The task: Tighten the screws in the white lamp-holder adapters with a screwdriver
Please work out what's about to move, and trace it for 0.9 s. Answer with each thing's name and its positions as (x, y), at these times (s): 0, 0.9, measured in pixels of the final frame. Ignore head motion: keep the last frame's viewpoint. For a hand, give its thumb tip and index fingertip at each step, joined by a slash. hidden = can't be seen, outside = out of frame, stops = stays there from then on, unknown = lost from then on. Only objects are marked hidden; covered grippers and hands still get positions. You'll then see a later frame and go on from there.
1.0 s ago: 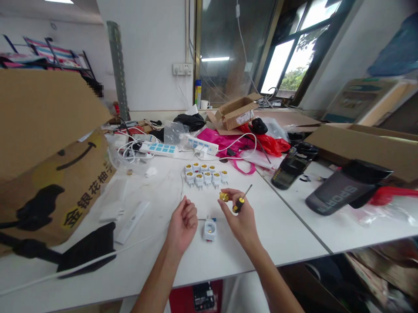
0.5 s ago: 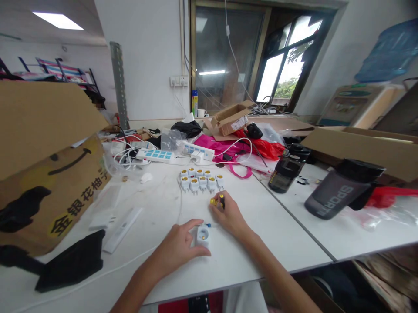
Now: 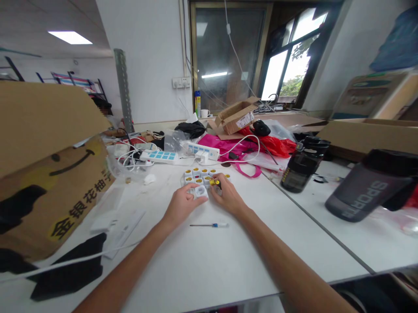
brass threaded socket shell: (212, 182) (202, 192)
right hand: (211, 187)/(212, 183) (202, 196)/(211, 194)

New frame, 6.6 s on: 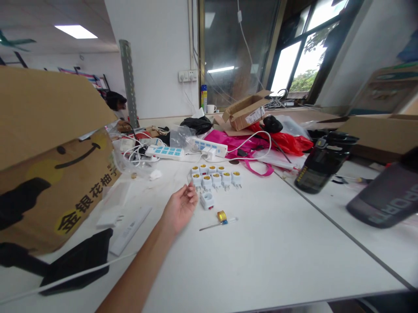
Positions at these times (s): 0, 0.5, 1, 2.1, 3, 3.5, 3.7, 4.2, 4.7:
brass threaded socket shell: (221, 216) (221, 216) (221, 216) (221, 216) (226, 228) (195, 192) (196, 193) (192, 194) (196, 200)
black and yellow screwdriver: hidden hidden (284, 290) (221, 193) (238, 234) (203, 190) (205, 193) (204, 197) (204, 198)
left hand: (189, 188)/(190, 184) (182, 189)/(186, 182) (182, 189)/(176, 199) (184, 194)/(184, 185) (181, 190)/(181, 186) (180, 189)/(184, 183) (178, 189)/(183, 179) (175, 171)/(185, 165) (187, 170)/(205, 179)

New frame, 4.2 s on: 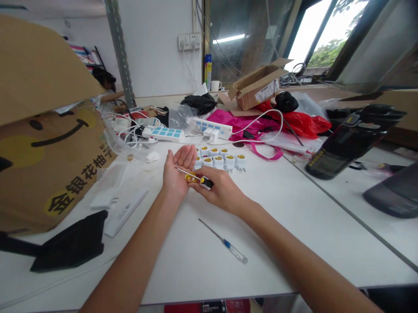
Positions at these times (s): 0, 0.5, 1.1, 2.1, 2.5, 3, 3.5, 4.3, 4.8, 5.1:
brass threaded socket shell: (190, 177) (194, 183) (190, 184) (190, 181) (192, 177) (193, 175) (196, 169) (218, 154) (213, 158) (215, 157)
black and yellow screwdriver: (203, 181) (203, 182) (202, 182) (206, 177) (209, 175) (211, 174) (214, 171) (233, 156) (230, 161) (231, 159)
left hand: (171, 152)/(182, 145) (185, 150)/(204, 161) (184, 154)/(195, 163) (182, 157)/(204, 162) (181, 152)/(206, 158) (186, 151)/(207, 159) (194, 154)/(205, 157) (197, 181)/(197, 178) (195, 184)/(194, 185) (195, 174)/(193, 179)
right hand: (191, 185)/(190, 180) (199, 190)/(200, 193) (191, 190)/(189, 187) (187, 183)/(192, 183) (188, 179)/(193, 179) (192, 177)/(193, 174) (194, 173)/(195, 170) (214, 154)/(218, 154) (211, 159)/(213, 157) (214, 158)/(214, 156)

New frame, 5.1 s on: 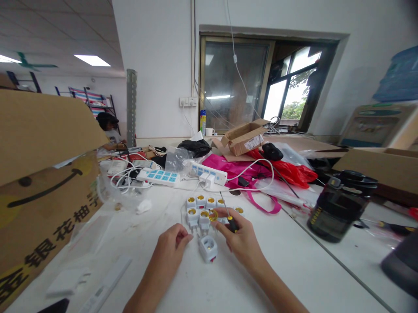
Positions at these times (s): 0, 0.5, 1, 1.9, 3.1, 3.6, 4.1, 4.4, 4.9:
brass threaded socket shell: (213, 216) (202, 224) (200, 227) (170, 229) (161, 224) (129, 242) (144, 215) (189, 212) (197, 224)
black and yellow screwdriver: (231, 221) (222, 230) (220, 233) (220, 238) (169, 215) (148, 221) (153, 208) (205, 207) (214, 220)
left hand: (191, 236)/(188, 242) (195, 225)/(195, 226) (199, 229)/(197, 227) (199, 233)/(195, 227) (133, 214)/(133, 214) (125, 238)/(128, 241) (126, 236)/(127, 242) (154, 222)/(153, 224) (200, 223)/(196, 226)
right hand: (212, 220)/(212, 213) (202, 235)/(203, 223) (199, 237)/(201, 226) (205, 238)/(200, 236) (164, 229)/(165, 217) (138, 245)/(144, 223) (140, 222)/(148, 220) (186, 207)/(190, 210) (197, 218)/(197, 223)

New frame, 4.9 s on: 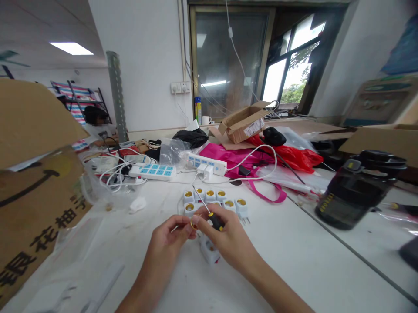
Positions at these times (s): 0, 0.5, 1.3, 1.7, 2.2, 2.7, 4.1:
black and yellow screwdriver: (213, 218) (208, 225) (211, 218) (206, 223) (205, 227) (207, 234) (228, 220)
left hand: (196, 223)/(193, 226) (199, 233)/(196, 227) (189, 224)/(184, 221) (180, 217)/(179, 215) (182, 222)/(187, 227) (192, 226)/(194, 213) (197, 232)/(192, 224)
right hand: (193, 217)/(194, 223) (193, 224)/(192, 232) (190, 219)/(195, 220) (185, 226)/(191, 225) (183, 229)/(187, 226) (186, 231)/(185, 224) (210, 256)/(208, 225)

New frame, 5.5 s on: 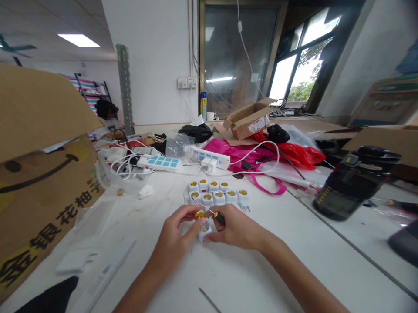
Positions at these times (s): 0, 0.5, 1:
brass threaded socket shell: (199, 214) (185, 201) (197, 214)
left hand: (204, 218)/(204, 210) (185, 198)/(188, 198) (203, 218)/(203, 211)
right hand: (206, 242)/(211, 229) (202, 243)/(201, 224) (206, 242)/(202, 224)

